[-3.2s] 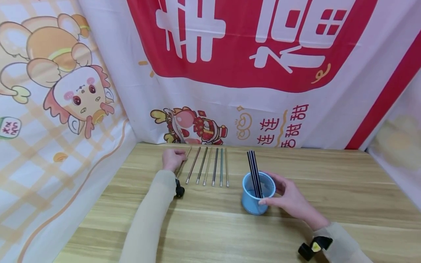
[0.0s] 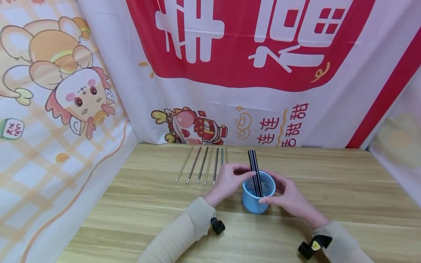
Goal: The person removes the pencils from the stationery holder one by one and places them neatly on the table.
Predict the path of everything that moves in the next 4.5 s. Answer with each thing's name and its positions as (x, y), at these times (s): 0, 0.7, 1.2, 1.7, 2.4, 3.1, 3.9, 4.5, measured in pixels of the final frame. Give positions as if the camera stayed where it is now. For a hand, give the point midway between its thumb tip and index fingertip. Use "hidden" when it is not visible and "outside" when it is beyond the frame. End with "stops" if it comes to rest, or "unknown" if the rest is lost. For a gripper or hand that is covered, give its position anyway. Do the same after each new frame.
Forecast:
black pencil: (253, 174) (250, 172) (244, 164) (229, 151) (194, 150) (178, 152) (175, 160) (175, 163)
left hand: (251, 171) (248, 166) (241, 157) (223, 142) (192, 140) (176, 145) (175, 153) (175, 157)

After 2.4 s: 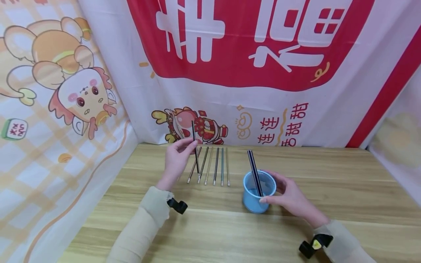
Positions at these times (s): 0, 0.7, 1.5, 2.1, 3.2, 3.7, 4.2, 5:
black pencil: (195, 149) (180, 152) (176, 160) stops
left hand: (193, 140) (177, 145) (176, 152) (176, 157) (175, 155) (182, 144) (216, 149) (244, 165)

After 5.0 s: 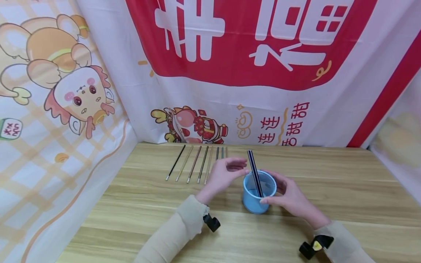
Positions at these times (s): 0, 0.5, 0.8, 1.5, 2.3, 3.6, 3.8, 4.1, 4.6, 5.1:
dark striped pencil: (254, 174) (254, 174) (254, 173) (255, 174) (255, 173) (249, 166) (245, 162) (231, 150) (199, 144) (176, 145)
left hand: (244, 165) (248, 168) (249, 168) (250, 168) (251, 169) (243, 155) (239, 150) (225, 140) (194, 134) (173, 134)

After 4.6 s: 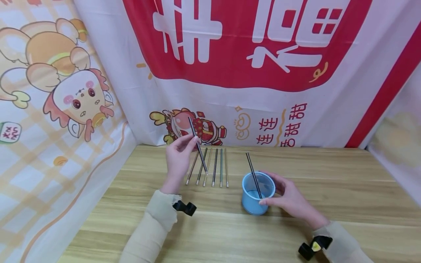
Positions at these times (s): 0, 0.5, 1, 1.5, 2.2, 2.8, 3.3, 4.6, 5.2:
dark striped pencil: (198, 145) (175, 146) (168, 154) (167, 160) (168, 166) (169, 165) hidden (168, 165) (168, 165)
black pencil: (255, 175) (255, 175) (255, 175) (255, 175) (255, 175) (255, 175) (255, 175) (255, 175) (248, 159)
left hand: (193, 136) (172, 135) (166, 144) (167, 154) (169, 158) (169, 157) (187, 145) (252, 170) (244, 153)

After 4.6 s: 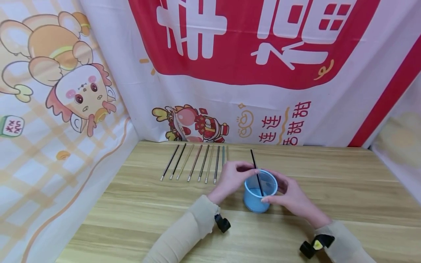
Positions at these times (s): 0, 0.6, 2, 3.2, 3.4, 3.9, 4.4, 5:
black pencil: (257, 173) (252, 157) (184, 143) (160, 159) (160, 160) stops
left hand: (254, 168) (247, 151) (181, 134) (161, 148) (161, 152) stops

